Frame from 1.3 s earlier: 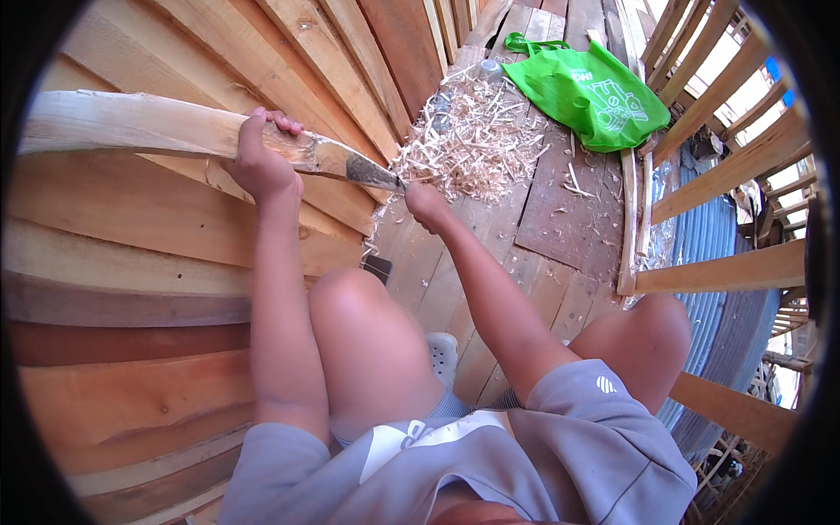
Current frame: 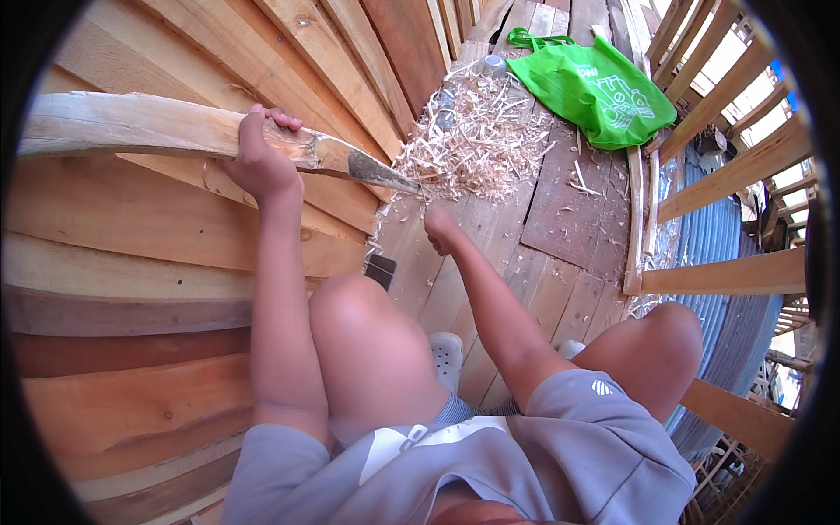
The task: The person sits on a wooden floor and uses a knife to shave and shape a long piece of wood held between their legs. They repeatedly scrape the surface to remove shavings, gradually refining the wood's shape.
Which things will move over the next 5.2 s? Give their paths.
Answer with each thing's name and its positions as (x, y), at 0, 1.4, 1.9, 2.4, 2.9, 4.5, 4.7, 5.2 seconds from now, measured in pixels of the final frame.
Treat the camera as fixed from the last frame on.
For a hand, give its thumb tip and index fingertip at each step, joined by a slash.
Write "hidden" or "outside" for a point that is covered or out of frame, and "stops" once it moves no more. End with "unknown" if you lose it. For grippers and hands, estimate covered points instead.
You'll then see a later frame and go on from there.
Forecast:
long carved wooden stick: (184, 127) (177, 142) (176, 139) (169, 135) (170, 142) (177, 130) (174, 139) (183, 142)
metal carving knife: (427, 199) (401, 196) (360, 190) (380, 188) (366, 189) (427, 204) (365, 191) (366, 189)
left hand: (255, 109)/(258, 114) (243, 120)/(238, 123) (243, 125)/(219, 135) (273, 114)/(245, 117) (256, 117)/(220, 135) (258, 113)/(223, 126) stops
right hand: (426, 212)/(426, 227) (406, 193)/(398, 212) (379, 195)/(369, 220) (391, 187)/(385, 207) (383, 190)/(380, 210) (407, 204)/(404, 220) (383, 193)/(380, 211) (385, 189)/(385, 213)

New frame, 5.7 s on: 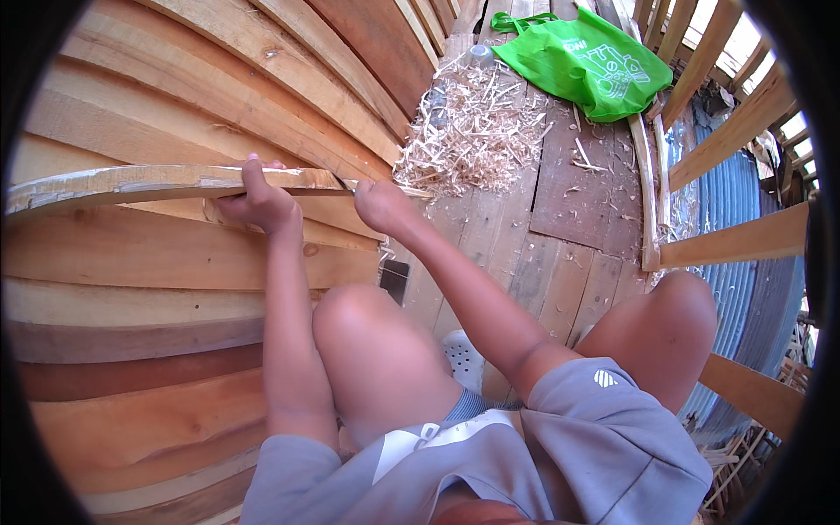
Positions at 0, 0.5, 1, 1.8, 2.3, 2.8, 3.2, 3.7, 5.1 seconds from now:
metal carving knife: (349, 189) (408, 184) (408, 206) (389, 174) (379, 180) (395, 186) (384, 187) (409, 177) (414, 188)
right hand: (373, 180)/(379, 199) (412, 196)/(419, 206) (401, 210)/(406, 229) (399, 174)/(408, 206) (398, 183)/(404, 197) (397, 185)/(405, 202) (416, 183)/(420, 193) (411, 179)/(420, 196) (406, 191)/(415, 212)

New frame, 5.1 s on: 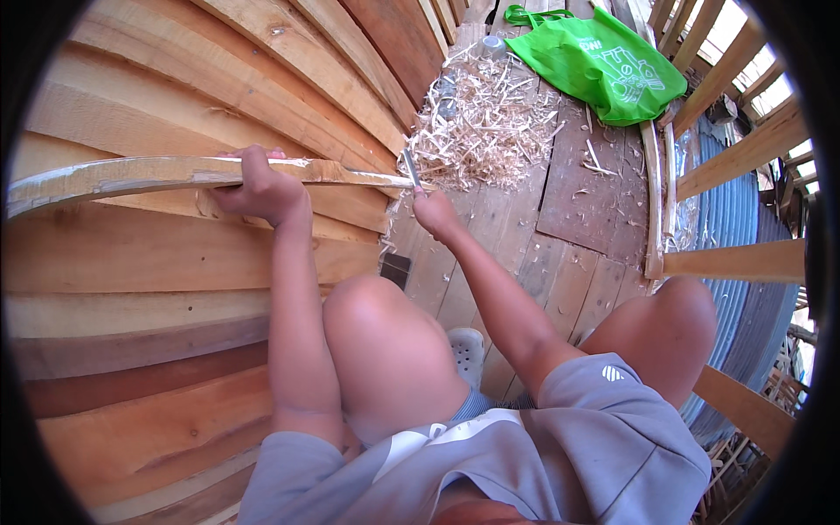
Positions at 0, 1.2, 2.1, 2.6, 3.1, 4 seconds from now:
right hand: (408, 185)/(416, 207) (429, 193)/(425, 214) (427, 191)/(426, 209) (426, 189)/(431, 209) stops

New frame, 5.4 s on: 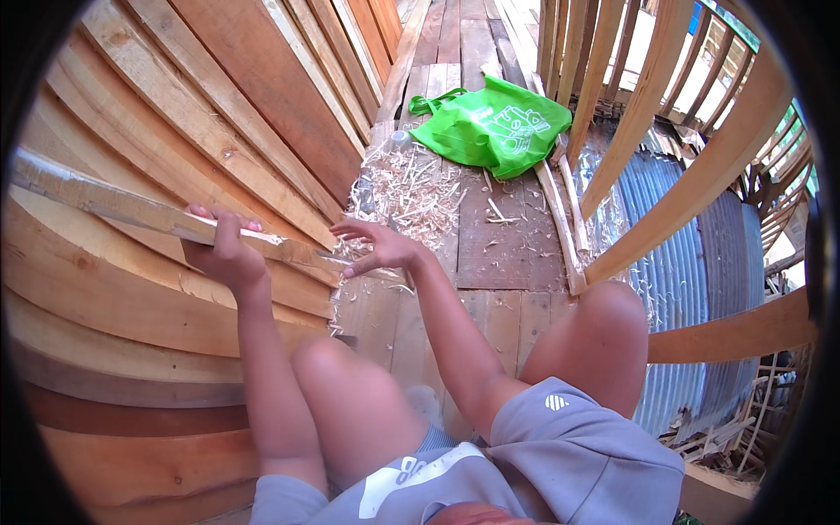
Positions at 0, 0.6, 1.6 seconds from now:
long carved wooden stick: (151, 214) (398, 87) (467, 152)
left hand: (230, 215)/(215, 212) (381, 208)/(359, 159) (374, 229)/(370, 200)
right hand: (348, 277)/(336, 231) (443, 211)/(448, 214) (490, 243)/(504, 241)

